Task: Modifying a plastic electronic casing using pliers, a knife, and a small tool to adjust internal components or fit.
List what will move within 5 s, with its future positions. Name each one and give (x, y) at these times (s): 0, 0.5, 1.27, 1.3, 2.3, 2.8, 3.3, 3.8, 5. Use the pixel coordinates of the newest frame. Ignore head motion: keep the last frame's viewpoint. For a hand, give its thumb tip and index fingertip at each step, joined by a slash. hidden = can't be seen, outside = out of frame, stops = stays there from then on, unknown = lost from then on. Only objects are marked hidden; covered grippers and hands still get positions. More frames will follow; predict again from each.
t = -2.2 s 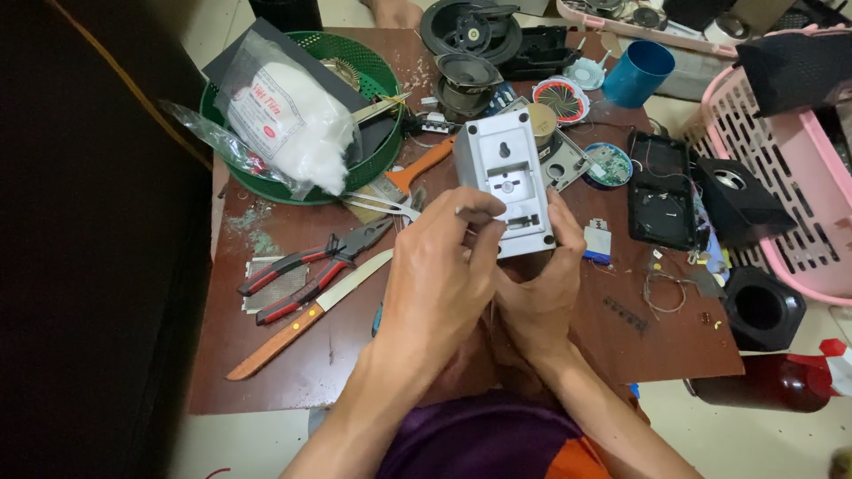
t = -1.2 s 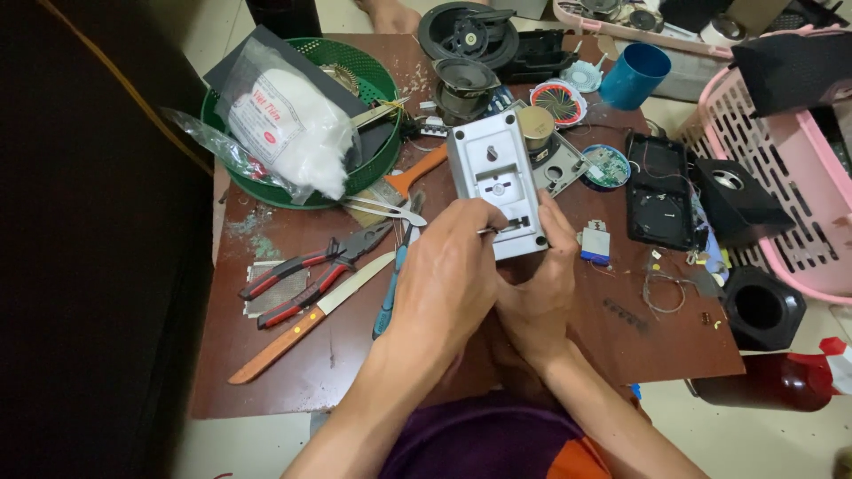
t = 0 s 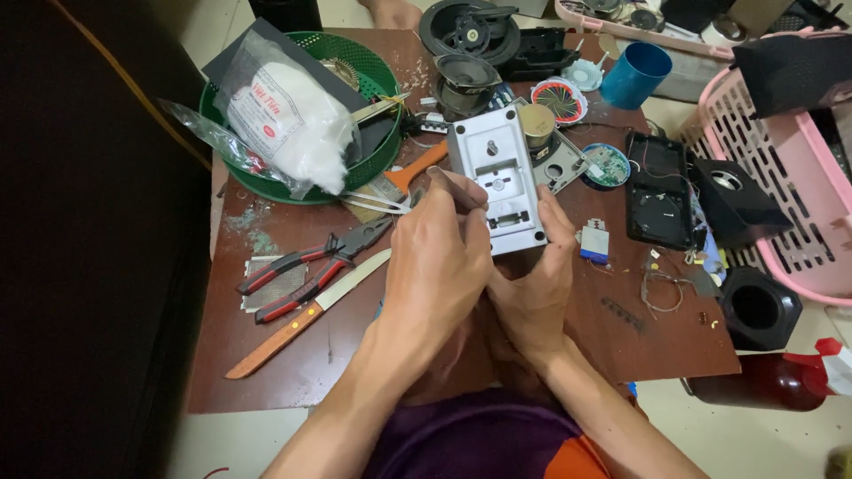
flat metal tweezers: (453, 189) (487, 234) (461, 235) (461, 235) (465, 224) (484, 229) (477, 237) (482, 234) (477, 245)
left hand: (474, 220)/(479, 206) (488, 234)/(509, 229) (477, 236)/(489, 232) (477, 238)/(489, 232) (491, 228)/(479, 218) (496, 232)/(491, 227) (490, 237)/(488, 227) (501, 234)/(488, 221) (491, 223)/(486, 232)

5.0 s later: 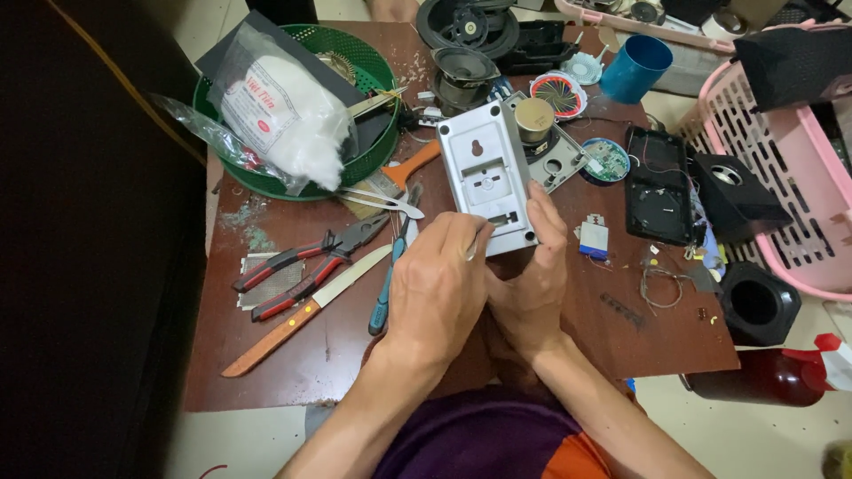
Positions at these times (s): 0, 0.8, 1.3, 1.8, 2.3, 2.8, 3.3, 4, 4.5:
flat metal tweezers: (475, 245) (473, 241) (482, 225) (450, 190) (364, 176) (412, 184) (445, 199) (445, 199) (416, 223)
white looped tongs: (381, 201) (381, 201) (381, 201) (381, 201) (381, 201) (381, 201) (381, 201) (381, 201) (410, 197)
left hand: (489, 223)/(484, 231) (493, 231)/(485, 224) (490, 224)/(482, 226) (484, 199)/(473, 213) (410, 186)/(405, 217) (437, 205)/(409, 208) (375, 236)/(372, 238) (398, 258)/(411, 228) (407, 202)/(410, 193)
right hand: (463, 233)/(529, 198) (474, 229)/(536, 196) (470, 235)/(535, 200) (462, 238)/(533, 200) (458, 245)/(540, 198) (459, 243)/(547, 197) stops

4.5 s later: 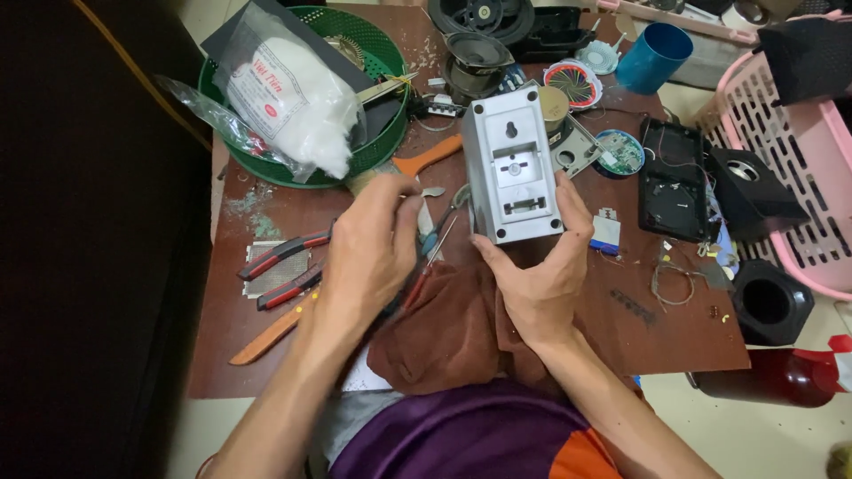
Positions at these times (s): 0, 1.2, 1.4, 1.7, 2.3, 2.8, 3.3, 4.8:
slim metal pick tool: hidden (498, 212) (496, 209) (483, 212) (450, 198) (460, 212) (487, 219) (458, 214)
small grey cotton wad: hidden hidden hidden hidden (502, 212) (509, 229) hidden (515, 217)
white looped tongs: (423, 193) (403, 206) stops
left hand: (416, 197)/(419, 188) (505, 214)/(502, 206) (500, 211)/(496, 209) (489, 214)/(489, 203) (448, 200)/(437, 188) (460, 213)/(446, 207) (506, 226)/(494, 216) (466, 217)/(451, 209)
right hand: (471, 235)/(559, 189) (479, 224)/(555, 188) (479, 221)/(554, 189) (477, 222)/(550, 190) (472, 237)/(561, 184) (494, 232)/(509, 223) (515, 217)/(527, 233) (522, 218)/(525, 222)

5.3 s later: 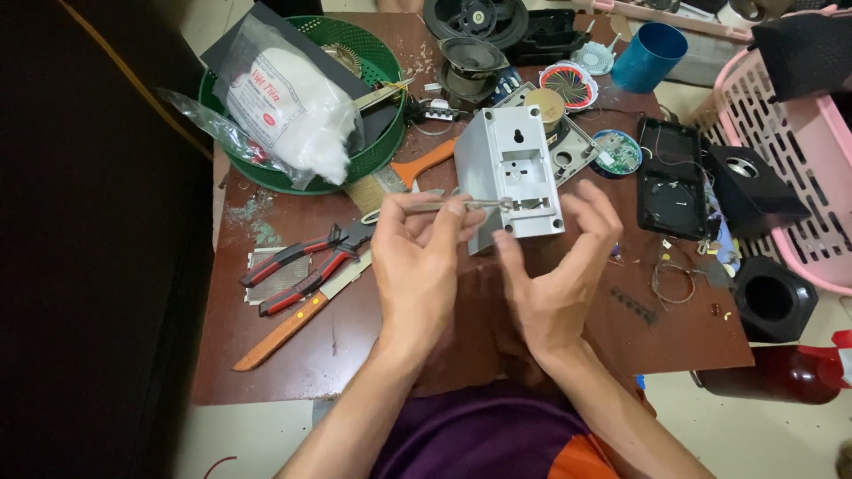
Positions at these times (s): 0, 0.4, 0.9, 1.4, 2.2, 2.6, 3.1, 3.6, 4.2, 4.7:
slim metal pick tool: (455, 205) (492, 210) (487, 201) (482, 191) (492, 203) (510, 202) (501, 212) (510, 217) (502, 213) (488, 190)
small grey cotton wad: (507, 204) (508, 207) hidden hidden (516, 203) (521, 202) (527, 201) (534, 200) (530, 201) (538, 188)
left hand: (456, 208)/(442, 200) (492, 217)/(493, 206) (489, 199)/(491, 194) (495, 198)/(489, 184) (500, 207)/(494, 195) (513, 208)/(505, 203) (513, 214)/(511, 208) (512, 223)/(514, 219) (515, 215)/(508, 211) (501, 195)/(492, 181)
right hand: (495, 229)/(563, 193) (481, 235)/(554, 186) (480, 235)/(547, 189) (485, 227)/(558, 184) (487, 215)/(535, 176) (492, 216)/(537, 176) (490, 220)/(542, 186) (499, 217)/(557, 180) (489, 217)/(554, 178) (482, 219)/(564, 175)

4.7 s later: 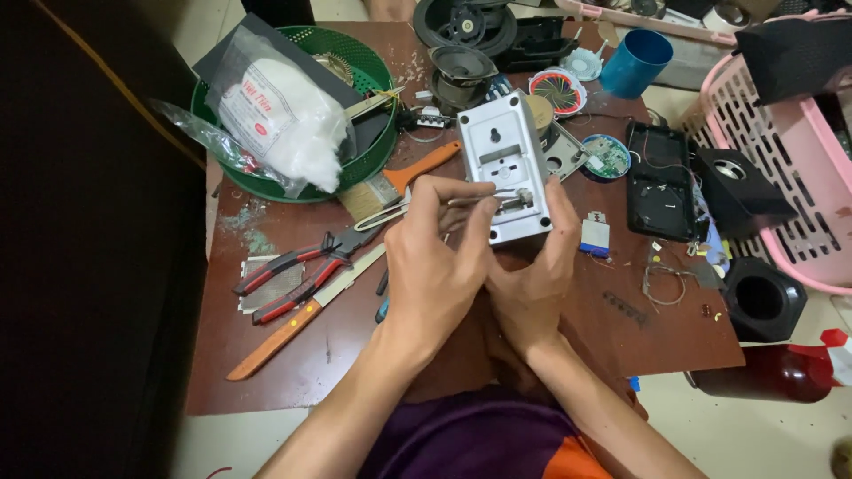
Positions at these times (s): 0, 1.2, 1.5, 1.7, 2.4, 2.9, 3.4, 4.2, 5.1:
silver plastic speaker casing: (503, 169) (503, 166) (502, 166) (501, 162) (499, 162) (498, 159) (494, 163) (493, 190) (483, 197)
slim metal pick tool: (477, 198) hidden hidden hidden hidden hidden hidden hidden (426, 217)
small grey cotton wad: (524, 196) hidden hidden hidden hidden hidden hidden hidden (459, 216)
left hand: (490, 202)/(480, 190) (529, 210)/(535, 204) (514, 197)/(525, 193) (523, 199)/(530, 197) (530, 206)/(539, 198) (526, 196)/(530, 188) (519, 211)/(521, 217) (495, 228)/(494, 232) (437, 218)/(445, 208)
right hand: (473, 226)/(551, 183) (491, 226)/(544, 189) (484, 225)/(536, 188) (480, 228)/(539, 187) (487, 225)/(542, 188) (483, 224)/(540, 184) (479, 236)/(534, 188) (454, 267)/(506, 161) (450, 264)/(526, 155)

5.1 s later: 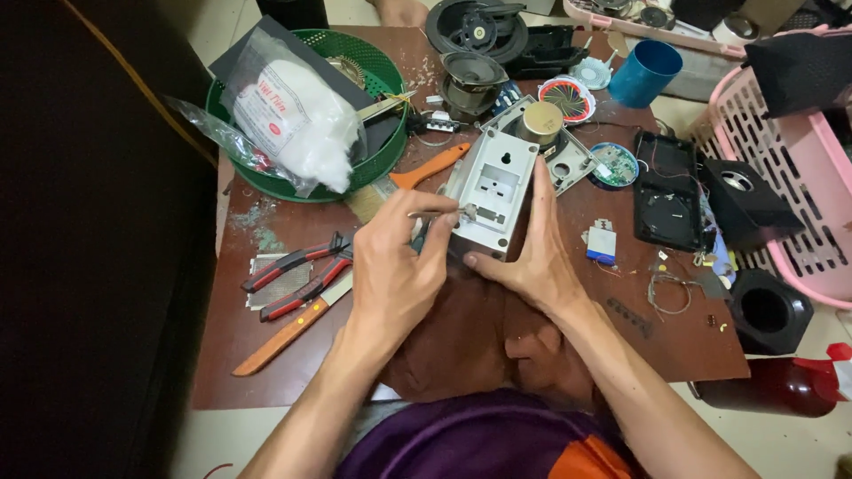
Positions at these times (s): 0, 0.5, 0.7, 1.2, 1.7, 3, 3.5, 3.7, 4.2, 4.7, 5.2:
silver plastic speaker casing: (493, 194) (486, 189) (487, 187) (488, 183) (498, 188) (510, 172) (511, 170) (510, 171) (507, 173) stops
flat metal tweezers: (423, 216) (423, 216) (423, 216) (423, 216) (423, 216) (423, 216) (431, 183) (412, 188) (423, 222) (424, 222) (454, 246)
slim metal pick tool: (437, 213) (447, 242) (411, 219) (440, 227) (431, 226) hidden hidden hidden hidden hidden hidden
small grey cotton wad: (470, 212) (477, 236) (446, 216) (452, 222) (457, 228) (464, 235) (464, 235) (464, 235) (462, 236) (459, 228) (495, 238)
left hand: (448, 214)/(457, 204) (460, 239)/(470, 234) (426, 219)/(434, 211) (444, 229)/(450, 224) (444, 229)/(447, 223) (451, 227)/(435, 228) (445, 229)/(439, 226) (437, 231)/(434, 222) (447, 234)/(445, 223) (444, 229)/(449, 223) (481, 250)/(482, 243)
right hand: (459, 261)/(537, 152) (462, 254)/(536, 149) (458, 252)/(543, 145) (438, 242)/(539, 162) (458, 247)/(548, 197) (480, 232)/(556, 179) (482, 236)/(557, 175) (480, 237)/(556, 177) (478, 241)/(555, 181) stops

